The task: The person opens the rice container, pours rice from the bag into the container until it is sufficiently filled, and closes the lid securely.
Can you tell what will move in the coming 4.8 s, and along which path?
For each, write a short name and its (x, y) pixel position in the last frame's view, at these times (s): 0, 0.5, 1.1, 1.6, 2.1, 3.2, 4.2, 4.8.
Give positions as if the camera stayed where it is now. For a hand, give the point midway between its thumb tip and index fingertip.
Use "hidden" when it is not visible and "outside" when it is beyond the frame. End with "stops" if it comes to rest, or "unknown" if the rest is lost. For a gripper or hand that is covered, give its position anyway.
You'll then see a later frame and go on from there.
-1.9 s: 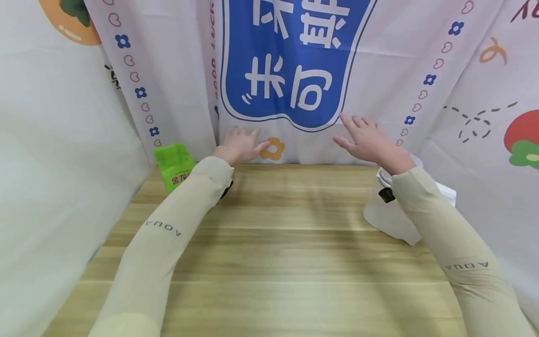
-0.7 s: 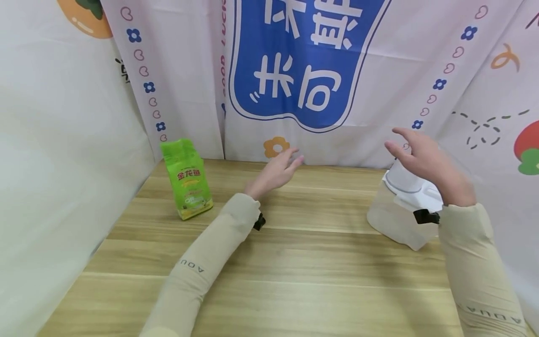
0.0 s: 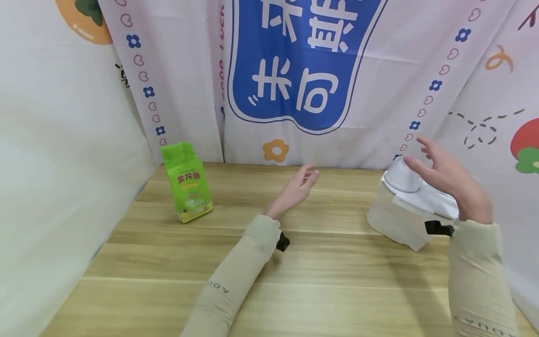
translucent plastic rice container with white lid: (407, 206) (407, 206) (407, 206) (407, 206) (401, 203) (376, 202) (339, 202) (320, 202)
left hand: (310, 168) (316, 179) (328, 188) (351, 190) (358, 192) (347, 189) (310, 193) (292, 193)
right hand: (402, 147) (413, 174) (419, 194) (419, 194) (413, 191) (384, 184) (342, 186) (322, 186)

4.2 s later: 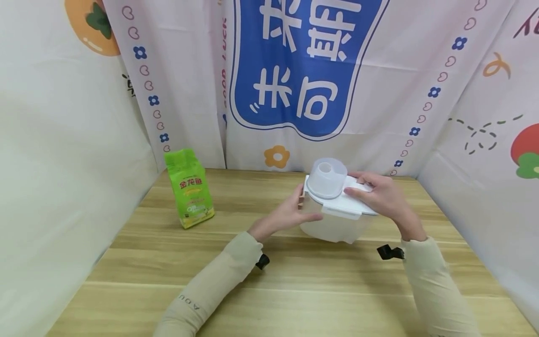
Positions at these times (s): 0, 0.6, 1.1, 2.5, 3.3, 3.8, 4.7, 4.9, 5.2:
translucent plastic rice container with white lid: (337, 205) (318, 205) (306, 204) stops
left hand: (310, 198) (293, 198) (281, 198) (278, 198) (275, 192) (275, 186) (280, 178) stops
right hand: (342, 190) (322, 190) (310, 190) (308, 187) (312, 193) (316, 206) (307, 212) stops

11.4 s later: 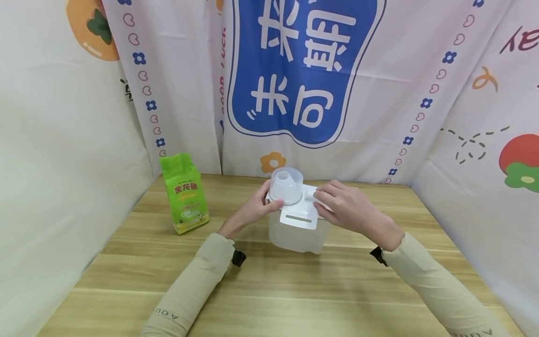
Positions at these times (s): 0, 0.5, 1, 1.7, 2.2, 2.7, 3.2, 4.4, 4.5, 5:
left hand: (275, 190) (276, 190) (277, 191) (271, 188) (266, 184) (268, 180) (266, 179) (267, 186) stops
right hand: (308, 202) (308, 199) (310, 199) (307, 202) (300, 203) (298, 204) (297, 206) (299, 222) (299, 221) (304, 224)

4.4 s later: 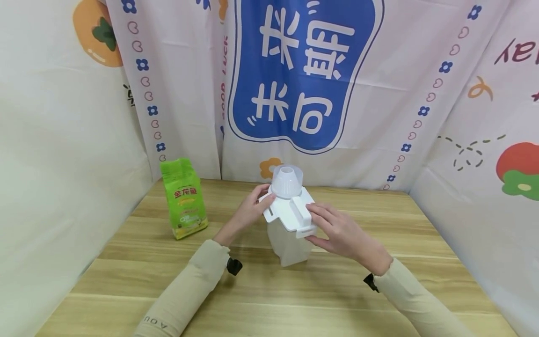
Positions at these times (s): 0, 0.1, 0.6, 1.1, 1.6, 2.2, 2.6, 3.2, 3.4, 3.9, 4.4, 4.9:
right hand: (298, 226) (298, 226) (304, 228) (306, 232) (308, 229) (309, 228) (309, 228) (311, 229) (310, 228) (312, 227) (316, 206) (308, 185)

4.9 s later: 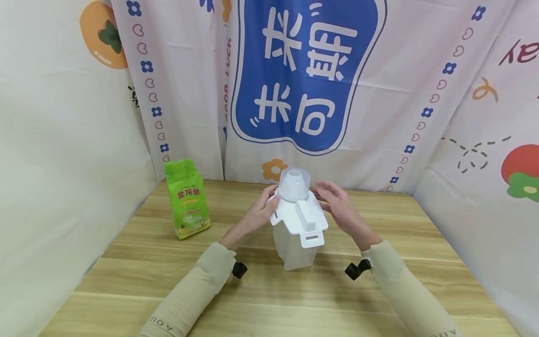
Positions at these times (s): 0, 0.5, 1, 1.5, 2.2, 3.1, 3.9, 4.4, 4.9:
translucent plastic rice container with white lid: (296, 220) (297, 219) (296, 219) (294, 220) (288, 219) (276, 217) (275, 218) stops
left hand: (272, 191) (279, 194) (278, 195) (276, 193) (270, 190) (259, 193) (259, 194) (261, 195) (262, 197)
right hand: (310, 186) (302, 182) (300, 189) (300, 192) (300, 195) (299, 205) (298, 203) (300, 208) (300, 211)

